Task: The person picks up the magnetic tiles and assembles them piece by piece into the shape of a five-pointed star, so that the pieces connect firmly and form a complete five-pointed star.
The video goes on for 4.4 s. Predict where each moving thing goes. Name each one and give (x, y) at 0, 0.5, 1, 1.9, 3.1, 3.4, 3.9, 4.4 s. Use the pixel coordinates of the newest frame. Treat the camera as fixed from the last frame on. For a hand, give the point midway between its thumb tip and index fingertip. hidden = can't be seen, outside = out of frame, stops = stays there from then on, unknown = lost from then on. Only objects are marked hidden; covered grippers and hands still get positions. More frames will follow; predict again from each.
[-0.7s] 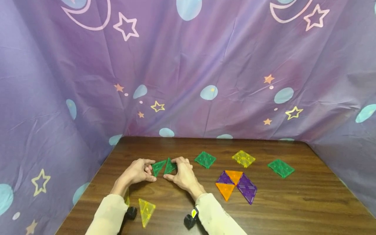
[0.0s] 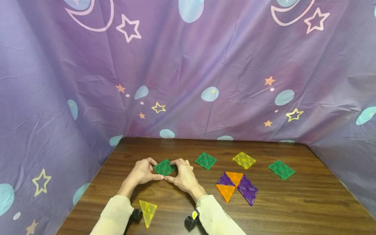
green triangle tile: (161, 168) (154, 160) stops
green triangle tile: (168, 168) (161, 160) stops
yellow triangle tile: hidden hidden hidden (124, 198) (133, 200) (133, 199) stops
yellow triangle tile: (147, 212) (147, 212) (147, 212) (148, 212) (142, 200) (142, 199) stops
left hand: (166, 170) (159, 162) (157, 161) (136, 194) (146, 199) (147, 198) (147, 196) (146, 192)
right hand: (173, 169) (175, 165) (174, 166) (155, 207) (153, 195) (157, 189) (224, 160) (240, 181)

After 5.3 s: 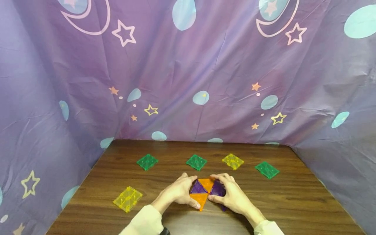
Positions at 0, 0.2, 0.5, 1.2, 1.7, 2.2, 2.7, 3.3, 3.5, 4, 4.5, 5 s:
left hand: (203, 189) (203, 191) (204, 191) (209, 187) (215, 191) (215, 188) (217, 192) (211, 187) (211, 189) stops
right hand: (214, 184) (218, 182) (218, 183) (220, 178) (221, 177) (214, 183) (213, 186) (212, 187) (211, 188) (231, 170) (272, 167) (262, 175)

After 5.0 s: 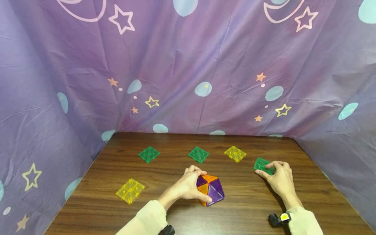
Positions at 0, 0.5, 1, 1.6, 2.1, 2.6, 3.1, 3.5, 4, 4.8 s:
green diamond tile pair: (264, 167) (254, 178) (240, 180) (234, 180) (234, 181) (235, 180) (234, 181) (225, 187) (225, 187) (226, 189)
left hand: (213, 185) (215, 184) (230, 173) (230, 179) (231, 176) (234, 173) (218, 178) (218, 183) (218, 183) (213, 183)
right hand: (265, 168) (255, 182) (246, 179) (245, 178) (244, 177) (244, 175) (243, 176) (235, 179) (235, 181) (248, 158)

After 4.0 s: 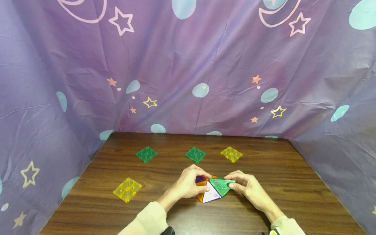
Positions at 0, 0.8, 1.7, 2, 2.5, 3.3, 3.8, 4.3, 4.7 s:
purple and orange tile assembly: (207, 189) (207, 189) (206, 201) (206, 202) (206, 202) (206, 202) (206, 202) (207, 201) (206, 192)
green diamond tile pair: (222, 186) (222, 188) (224, 203) (225, 204) (225, 204) (225, 204) (225, 204) (225, 203) (223, 198)
yellow diamond tile pair: (231, 154) (231, 154) (226, 169) (221, 170) (217, 173) (220, 171) (220, 173) (221, 173) (220, 177)
left hand: (215, 182) (210, 182) (211, 186) (211, 174) (214, 175) (218, 170) (217, 168) (214, 192) (213, 186)
right hand: (231, 180) (244, 158) (234, 165) (234, 167) (229, 168) (231, 165) (231, 165) (232, 166) (230, 169)

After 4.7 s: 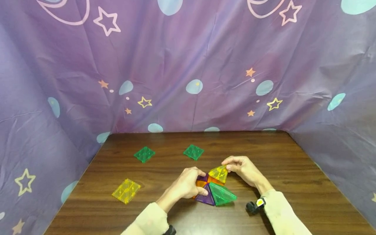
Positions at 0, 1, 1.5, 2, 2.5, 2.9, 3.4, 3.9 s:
green diamond tile pair: (193, 152) (193, 152) (193, 152) (193, 152) (204, 156) (208, 158) (211, 163) (211, 161)
left hand: (211, 183) (214, 182) (194, 163) (195, 153) (205, 159) (202, 155) (204, 164) (205, 164)
right hand: (229, 165) (227, 166) (230, 155) (230, 151) (228, 152) (225, 159) stops

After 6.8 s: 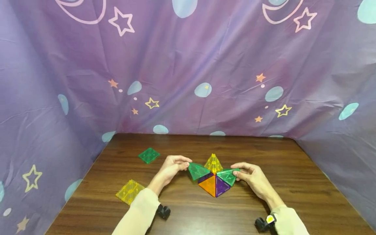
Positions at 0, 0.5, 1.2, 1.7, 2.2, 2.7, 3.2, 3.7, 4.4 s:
green triangle tile: (145, 155) (145, 155) (145, 155) (160, 157) (177, 167) (180, 169) (185, 172) stops
green triangle tile: (152, 155) (152, 155) (160, 157) (166, 158) (184, 168) (187, 170) (192, 173) (190, 175) (192, 172)
purple and orange tile assembly: (213, 183) (212, 181) (215, 177) (218, 166) stops
green diamond tile pair: (227, 176) (227, 176) (230, 173) (233, 169) stops
yellow diamond tile pair: (213, 164) (214, 163) (218, 159) (231, 155) stops
green diamond tile pair: (198, 171) (200, 169) (202, 164) (214, 151) stops
left hand: (195, 161) (199, 160) (171, 146) (169, 157) (184, 168) (186, 168) (187, 170) (187, 170) (188, 164)
right hand: (237, 169) (236, 169) (239, 167) (243, 168) (256, 160) (233, 160) (202, 170) (199, 170) (201, 166)

